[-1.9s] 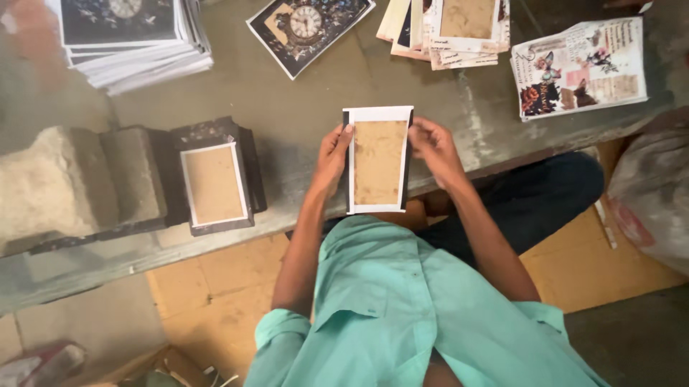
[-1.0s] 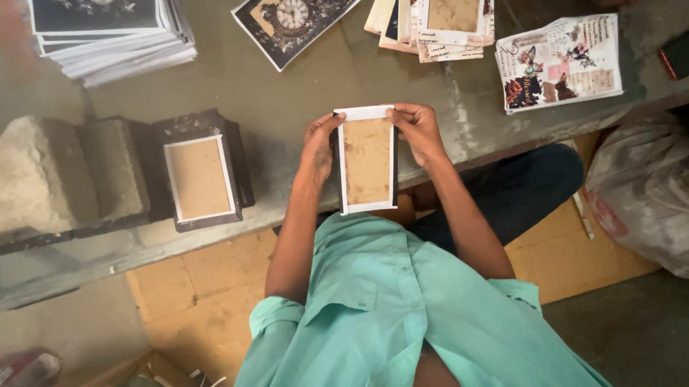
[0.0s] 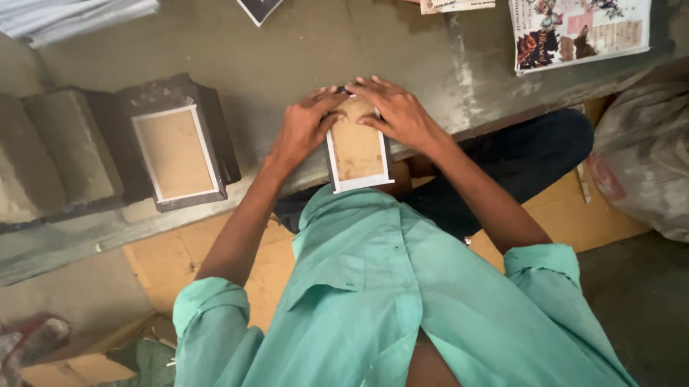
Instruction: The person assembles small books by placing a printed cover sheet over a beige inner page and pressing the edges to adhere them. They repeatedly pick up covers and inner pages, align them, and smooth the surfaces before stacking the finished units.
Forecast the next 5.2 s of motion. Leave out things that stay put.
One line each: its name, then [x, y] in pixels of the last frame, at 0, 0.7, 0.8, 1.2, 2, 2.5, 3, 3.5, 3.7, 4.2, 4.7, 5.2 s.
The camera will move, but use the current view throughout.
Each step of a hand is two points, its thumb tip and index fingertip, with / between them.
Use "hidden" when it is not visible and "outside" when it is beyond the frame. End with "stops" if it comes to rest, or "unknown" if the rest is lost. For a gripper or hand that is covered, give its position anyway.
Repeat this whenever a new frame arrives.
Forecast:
clock-print book cover with beige board: [358, 142] [352, 146] [347, 137] [345, 150] [321, 51] [348, 127] [345, 131] [336, 130] [338, 128] [340, 131] [340, 141] [342, 142]
left hand: [340, 119]/[343, 96] [352, 59]/[362, 36] [345, 67]/[363, 36] [390, 59]/[412, 25] [272, 64]/[276, 46] [303, 105]/[319, 97] [306, 86]/[318, 81] [298, 86]/[319, 108] [300, 85]/[310, 102] [308, 102]/[318, 95] [329, 130]/[318, 94] [333, 128]/[331, 119]
right hand: [358, 124]/[351, 85] [353, 122]/[366, 84] [352, 122]/[383, 65] [348, 120]/[411, 64] [374, 125]/[448, 86] [374, 106]/[380, 71] [398, 63]/[385, 71] [394, 67]/[388, 82] [384, 77]/[384, 73] [373, 85]/[368, 73] [361, 99]/[363, 93] [349, 138]/[338, 95]

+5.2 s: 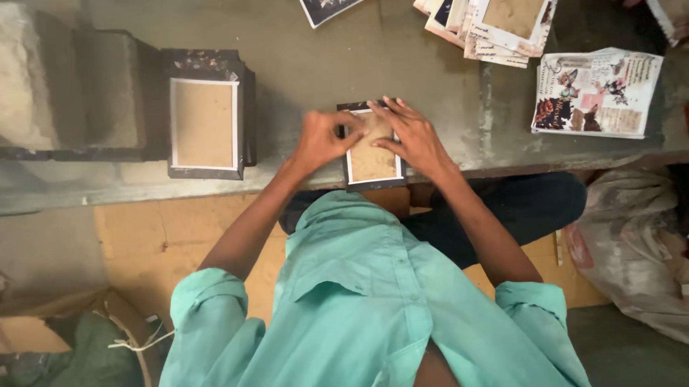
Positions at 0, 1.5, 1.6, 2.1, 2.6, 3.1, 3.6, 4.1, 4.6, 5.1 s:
clock-print book cover with beige board: [372, 147] [349, 151] [339, 145] [179, 110] [187, 113] stops
clock-print book cover with brown patch and beige board: [328, 9] [328, 9] [328, 9] [328, 9] [328, 9] [337, 45] [337, 100] [341, 103] [343, 103] [346, 109]
left hand: [360, 131]/[359, 122] [368, 119]/[351, 121] [328, 134]/[327, 118] [239, 187]/[191, 151] [306, 102]/[292, 80] [348, 113]/[336, 103] [301, 124]/[312, 99] [302, 116]/[307, 98] [297, 109]/[307, 96] [302, 106]/[309, 96]
right hand: [373, 145]/[373, 101] [356, 183]/[399, 121] [361, 165]/[407, 120] [384, 151]/[416, 126] [389, 154]/[411, 133] [400, 147]/[422, 127] [341, 141]/[343, 92] [342, 142]/[344, 99] stops

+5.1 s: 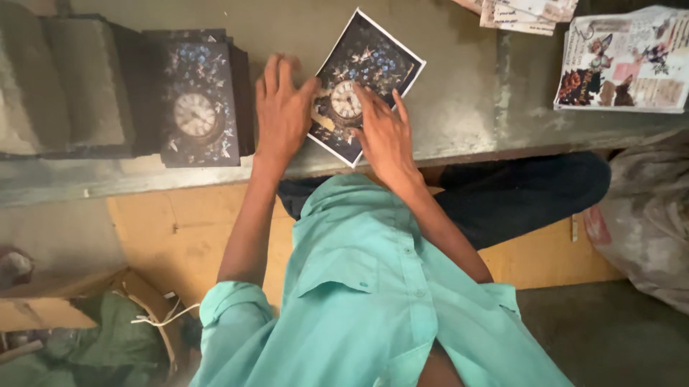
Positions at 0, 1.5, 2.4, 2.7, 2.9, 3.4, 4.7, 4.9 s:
left hand: [310, 86]/[317, 76] [314, 89]/[326, 76] [306, 95]/[316, 80] [308, 91]/[320, 79] [311, 92]/[319, 83] [298, 103]/[306, 92] [303, 114]/[301, 103] [302, 108]/[301, 105]

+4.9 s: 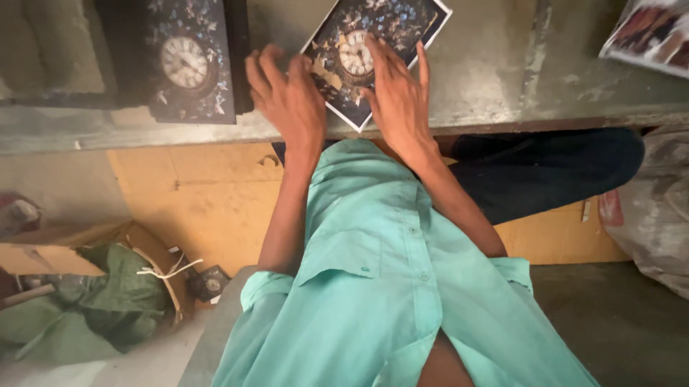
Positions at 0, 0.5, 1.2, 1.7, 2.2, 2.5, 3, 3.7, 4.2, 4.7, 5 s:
clock-print book cover with brown patch and beige board: [368, 44] [368, 43] [361, 44] [359, 54] [355, 57] [355, 53] [355, 55] [349, 48] [354, 52] [350, 53] [348, 57]
left hand: [307, 71]/[306, 67] [310, 79]/[309, 67] [353, 114]/[327, 87] [354, 111]/[322, 77] [340, 109]/[312, 77] [343, 107]/[313, 81] [339, 110]/[307, 78] [332, 100]/[292, 73] [312, 98]/[295, 79] [295, 100]/[297, 78] [299, 105]/[300, 82]
right hand: [366, 90]/[371, 36] [363, 90]/[370, 37] [362, 92]/[365, 40] [357, 93]/[358, 40] [356, 95]/[356, 43] [356, 96]/[354, 44] [355, 95]/[354, 44] [355, 97]/[352, 48] stops

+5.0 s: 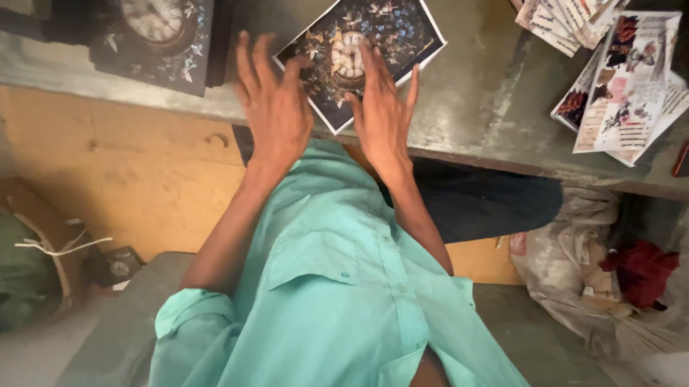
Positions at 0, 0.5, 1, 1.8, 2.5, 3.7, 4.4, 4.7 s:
clock-print book cover with brown patch and beige board: [360, 51] [360, 54] [364, 47] [367, 47] [374, 54] [392, 51] [384, 57] [455, 93]
left hand: [298, 86]/[305, 62] [304, 84]/[309, 62] [309, 67]/[309, 50] [346, 73]/[344, 34] [383, 156]/[389, 129] [333, 111]/[320, 64] [408, 95]/[411, 70] [430, 124]/[430, 114]
right hand: [352, 95]/[369, 43] [352, 95]/[368, 44] [353, 93]/[371, 41] [356, 94]/[371, 43] [429, 43]/[414, 71] [374, 48]/[370, 82] [614, 338]/[622, 330] [566, 234]/[571, 227]

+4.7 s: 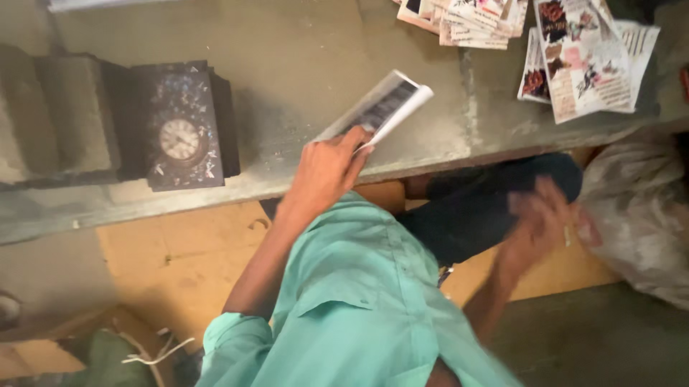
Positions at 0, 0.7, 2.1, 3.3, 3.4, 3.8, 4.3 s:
clock-print book cover with brown patch and beige board: [369, 118] [348, 121] [352, 136] [362, 127] [367, 122] [372, 118] [367, 142]
left hand: [364, 148]/[362, 140] [316, 112]/[335, 86] [323, 127]/[322, 72] [335, 111]/[336, 82] [356, 97]/[345, 82] [348, 108]/[356, 104] [323, 92]/[345, 93]
right hand: [534, 200]/[538, 191] [372, 96]/[371, 85] [378, 152]/[379, 140] [363, 160]/[386, 96] [353, 163]/[381, 98] [392, 127]/[405, 94] [390, 85]/[381, 84]

